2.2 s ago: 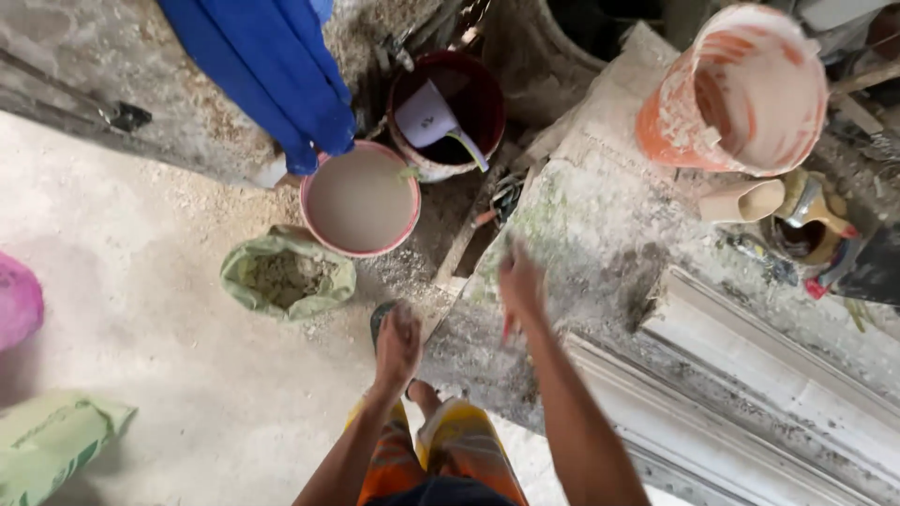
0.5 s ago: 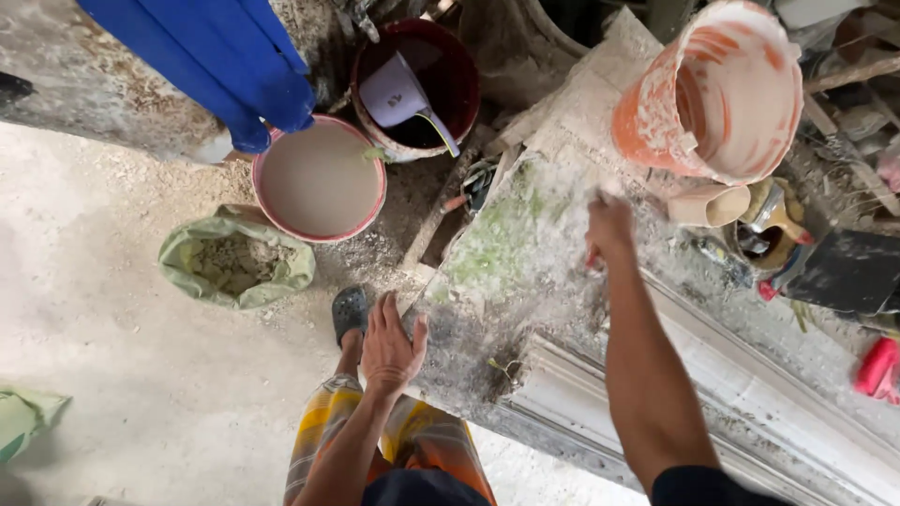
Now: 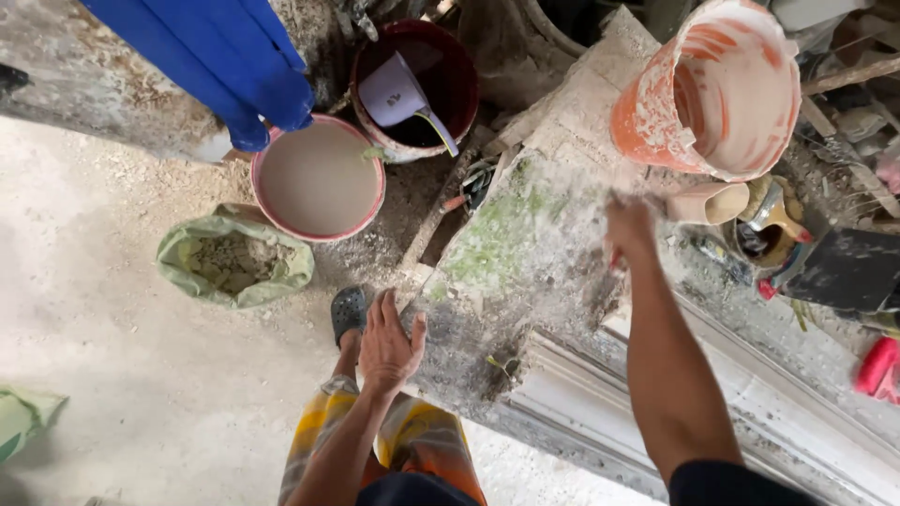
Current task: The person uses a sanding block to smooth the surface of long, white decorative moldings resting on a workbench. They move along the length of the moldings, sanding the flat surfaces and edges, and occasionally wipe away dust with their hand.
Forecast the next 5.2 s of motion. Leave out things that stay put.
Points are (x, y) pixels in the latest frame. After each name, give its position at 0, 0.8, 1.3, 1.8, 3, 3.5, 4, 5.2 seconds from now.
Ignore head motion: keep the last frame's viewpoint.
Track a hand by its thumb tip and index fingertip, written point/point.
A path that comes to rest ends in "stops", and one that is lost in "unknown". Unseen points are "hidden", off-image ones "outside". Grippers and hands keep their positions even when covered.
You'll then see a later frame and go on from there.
red-handled metal scraper: (616, 233) (526, 264) (527, 288) (535, 276) (470, 380) (482, 377) (516, 336) (512, 403)
left hand: (421, 314)/(389, 288) (409, 313)/(382, 293) (403, 313)/(380, 295) (408, 321)/(383, 301) (378, 296)/(364, 289) (385, 291)/(379, 287) (393, 293)/(385, 300) (383, 307)/(375, 301)
right hand: (601, 209)/(596, 227) (510, 232)/(507, 233) (496, 265)/(503, 276) (522, 270)/(507, 253) (468, 391)/(474, 370) (472, 383)/(483, 355) (504, 334)/(514, 311) (503, 412)/(497, 382)

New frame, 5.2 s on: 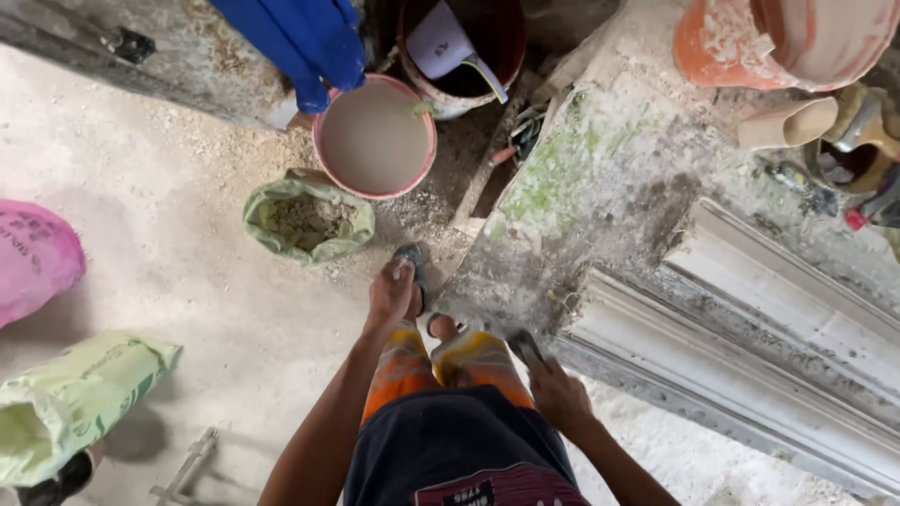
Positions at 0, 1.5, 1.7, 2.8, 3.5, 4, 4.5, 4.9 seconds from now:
red-handled metal scraper: (534, 360) (583, 413) (589, 415) (612, 459) (623, 385) (595, 372) (552, 351) (553, 357)
left hand: (407, 264)/(401, 258) (322, 297)/(314, 301) (365, 274)/(352, 282) (546, 294)/(554, 281) (520, 307)/(491, 255) (510, 317)/(486, 261) (507, 320)/(489, 262) (510, 324)/(493, 263)
right hand: (525, 368)/(519, 338) (577, 426)/(585, 404) (578, 427)/(588, 409) (606, 460)/(613, 444) (615, 391)/(607, 373) (585, 376)/(580, 359) (557, 364)/(554, 350) (556, 365)/(552, 350)

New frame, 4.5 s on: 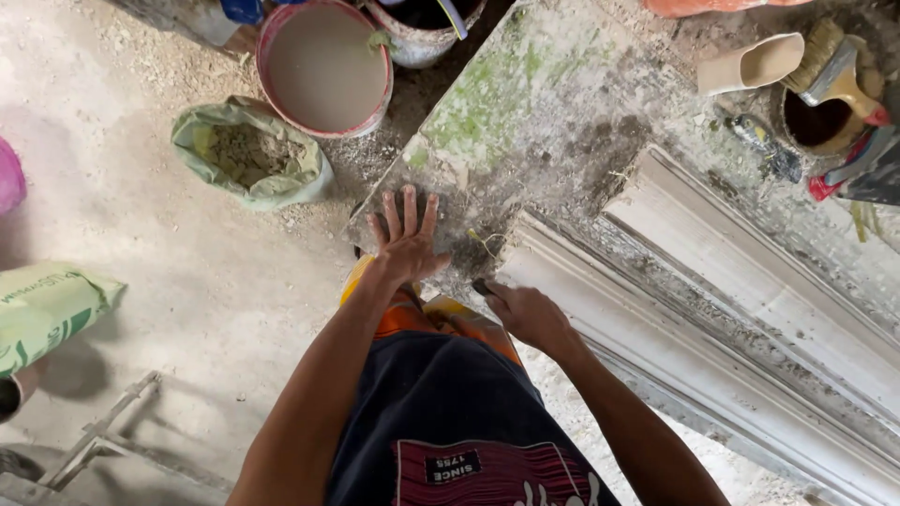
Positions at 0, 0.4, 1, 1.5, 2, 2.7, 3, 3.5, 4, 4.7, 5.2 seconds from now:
red-handled metal scraper: (498, 295) (495, 300) (512, 306) (501, 300) (559, 313) (518, 290) (530, 289) (520, 291) (561, 313) (565, 328) (609, 383)
left hand: (450, 260)/(433, 196) (452, 263)/(435, 197) (454, 261)/(438, 196) (453, 260)/(436, 195) (454, 261)/(438, 195) (454, 260)/(439, 192) (455, 259)/(440, 190) (453, 259)/(438, 192) (455, 253)/(446, 197) (479, 255)/(478, 250) (500, 303)/(516, 288)
right hand: (500, 308)/(501, 296) (496, 307)/(496, 293) (507, 312)/(506, 298) (504, 307)/(502, 291) (551, 317)/(554, 313) (519, 291)/(530, 296) (533, 290)/(539, 301) (522, 289)/(528, 297) (543, 301)/(545, 308) (541, 315)/(541, 304) (586, 373)/(588, 358)

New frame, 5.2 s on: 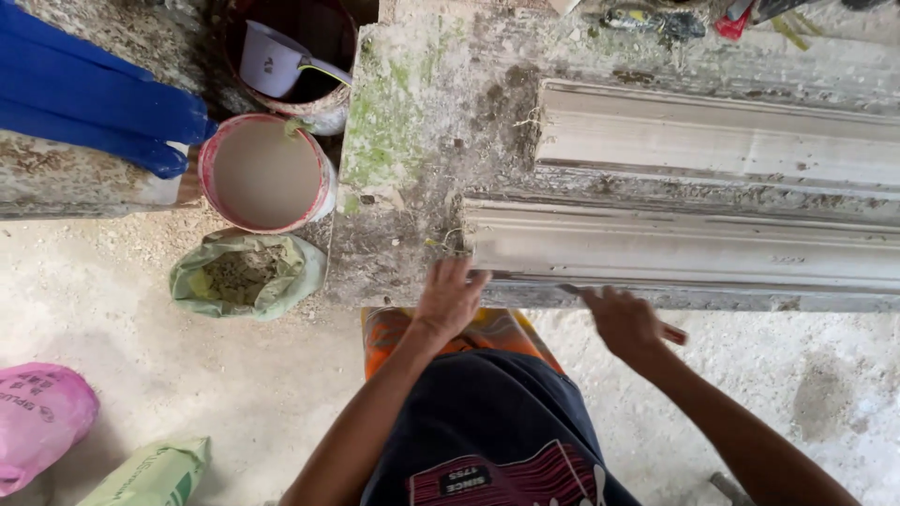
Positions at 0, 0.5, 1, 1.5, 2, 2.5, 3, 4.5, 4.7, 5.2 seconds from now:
red-handled metal scraper: (619, 309) (565, 320) (457, 320) (392, 255) (590, 249) (576, 257) (495, 260) (466, 273) (416, 265) (621, 259)
left hand: (478, 293)/(483, 272) (339, 261)/(334, 257) (333, 182)/(311, 198) (495, 183)/(506, 157) (503, 204)/(512, 176) (497, 204)/(510, 177) (499, 203)/(511, 176) (571, 197)/(581, 179) (553, 191)/(562, 170) (599, 210)/(614, 183)
right hand: (593, 311)/(588, 297) (559, 331)/(575, 306) (469, 289)/(478, 278) (431, 234)/(446, 244) (609, 234)/(593, 234) (595, 243)/(588, 243) (529, 246)/(512, 245) (511, 254)/(495, 254) (461, 250)/(465, 258) (651, 244)/(635, 250)

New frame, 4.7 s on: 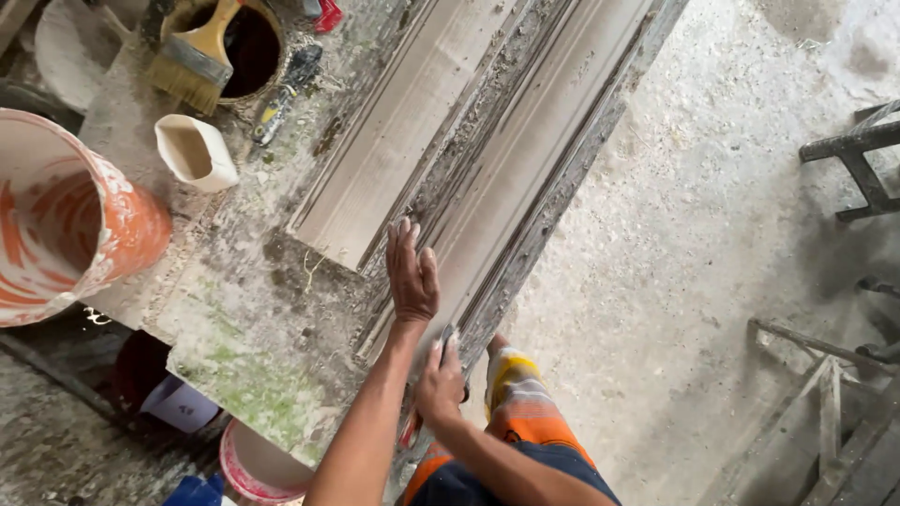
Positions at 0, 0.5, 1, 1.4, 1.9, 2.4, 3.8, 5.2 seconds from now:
red-handled metal scraper: (430, 387) (543, 178) (684, 13) (525, 200) (628, 81) (650, 33) (601, 83) (602, 99)
left hand: (426, 250)/(414, 224) (470, 209)/(454, 179) (539, 119)/(525, 83) (533, 122)/(522, 91) (539, 119)/(526, 89) (572, 58)/(556, 28) (589, 24)/(578, 3) (582, 55)/(572, 34)
right hand: (441, 339)/(453, 331) (546, 140)/(541, 160) (667, 9)/(664, 4) (553, 151)/(556, 158) (637, 43)/(620, 65) (652, 10)/(643, 16) (618, 41)/(616, 53) (614, 60)/(602, 72)

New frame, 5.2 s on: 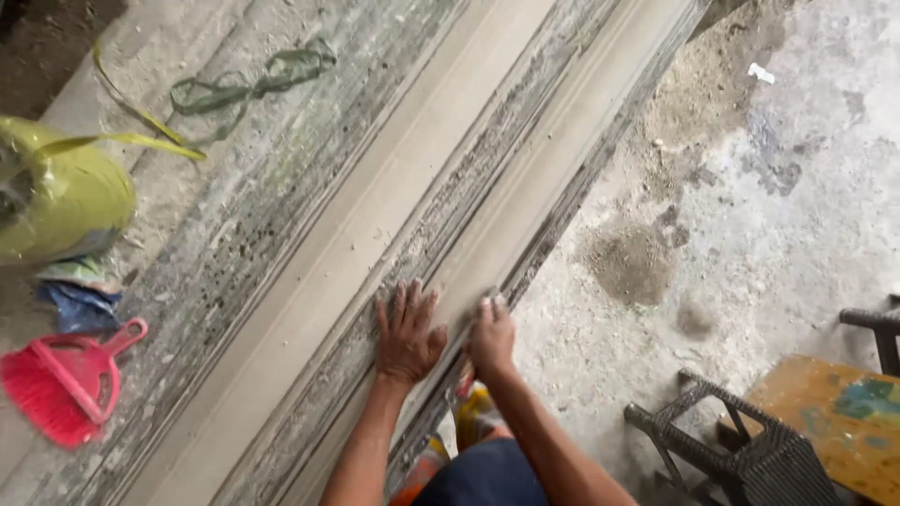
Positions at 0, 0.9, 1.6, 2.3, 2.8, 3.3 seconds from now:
red-handled metal scraper: (478, 347) (588, 219) (591, 226) (623, 195) (534, 314) (540, 303)
left hand: (440, 327)/(431, 292) (419, 360)/(414, 323) (492, 279)/(482, 238) (493, 279)/(482, 243) (503, 285)/(487, 250) (509, 290)/(491, 258)
right hand: (493, 295)/(484, 298) (584, 204)/(577, 208) (604, 190)/(591, 202) (621, 168)/(605, 181) (551, 269)/(554, 267) (549, 262)/(549, 262)

